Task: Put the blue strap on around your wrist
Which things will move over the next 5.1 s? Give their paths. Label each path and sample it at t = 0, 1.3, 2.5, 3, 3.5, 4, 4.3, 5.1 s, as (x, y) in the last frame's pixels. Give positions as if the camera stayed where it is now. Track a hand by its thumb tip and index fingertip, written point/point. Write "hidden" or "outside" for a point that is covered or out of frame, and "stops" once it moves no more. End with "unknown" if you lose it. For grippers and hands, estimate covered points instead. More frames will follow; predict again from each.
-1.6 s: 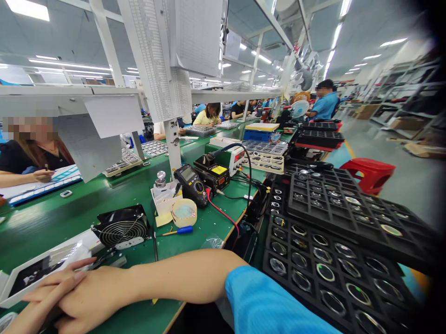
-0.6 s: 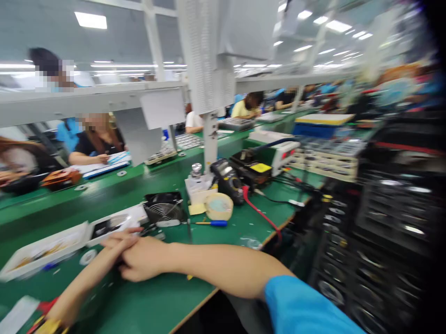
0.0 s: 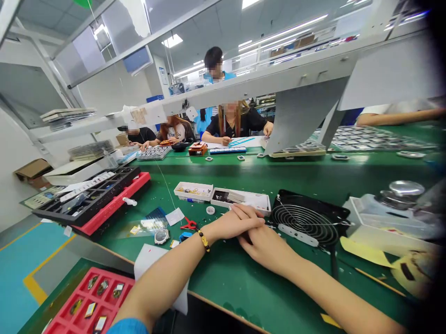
blue wrist strap: (185, 237) (185, 237) (185, 237) (185, 237) (185, 237) (185, 237) (211, 241) (246, 203)
left hand: (266, 223)/(267, 220) (277, 224)/(279, 223) (236, 187)/(244, 189) (223, 184)/(230, 183) (238, 194)/(245, 194) (240, 194)/(245, 194) (239, 195)/(238, 190) (249, 197)/(248, 193)
right hand: (239, 230)/(232, 203) (246, 226)/(234, 205) (242, 224)/(235, 202) (234, 241)/(224, 233) (212, 299)/(195, 266) (210, 287)/(198, 266) (221, 257)/(216, 253) (246, 225)/(236, 212)

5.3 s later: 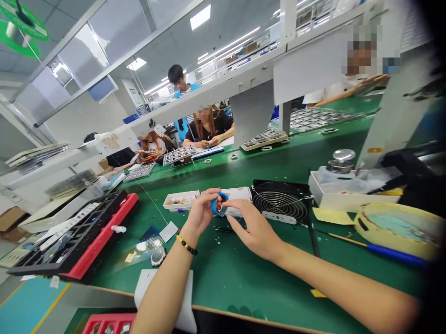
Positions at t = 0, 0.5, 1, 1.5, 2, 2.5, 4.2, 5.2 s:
blue wrist strap: (219, 204) (225, 206) (242, 201) (243, 210) (240, 212) (243, 209) (228, 256) (194, 246)
left hand: (218, 195)/(220, 191) (225, 205)/(230, 198) (230, 211)/(236, 203) (214, 210)/(216, 205) (239, 232)/(255, 222) (253, 267)/(276, 240) (244, 236)/(250, 231) (217, 211)/(249, 199)
right hand: (230, 216)/(223, 206) (229, 213)/(227, 214) (231, 207)/(223, 212) (236, 207)/(233, 215) (232, 206)/(235, 219) (231, 198)/(228, 207) (209, 201)/(215, 212) (214, 259)/(212, 263)

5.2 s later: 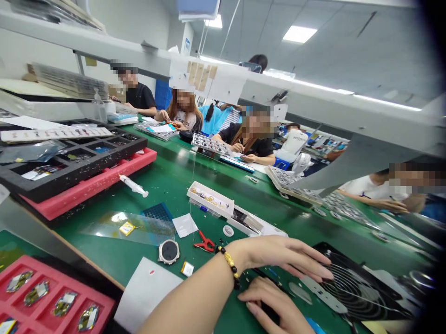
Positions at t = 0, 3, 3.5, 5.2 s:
blue wrist strap: (315, 327) outside outside outside
left hand: (345, 282)/(334, 267) outside/(320, 329) outside outside/(316, 328)
right hand: (248, 301)/(240, 302) (220, 286)/(215, 289) (233, 309)/(219, 295) (252, 317)/(232, 306)

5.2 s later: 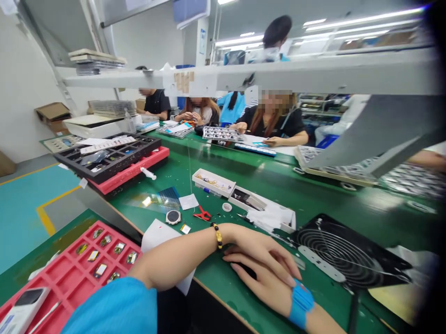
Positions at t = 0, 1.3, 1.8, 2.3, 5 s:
blue wrist strap: (301, 304) (303, 288) (304, 291) (307, 304) hidden
left hand: (293, 285)/(299, 283) (291, 285)/(301, 286) (292, 291)/(297, 286) (300, 301)/(296, 285) unknown

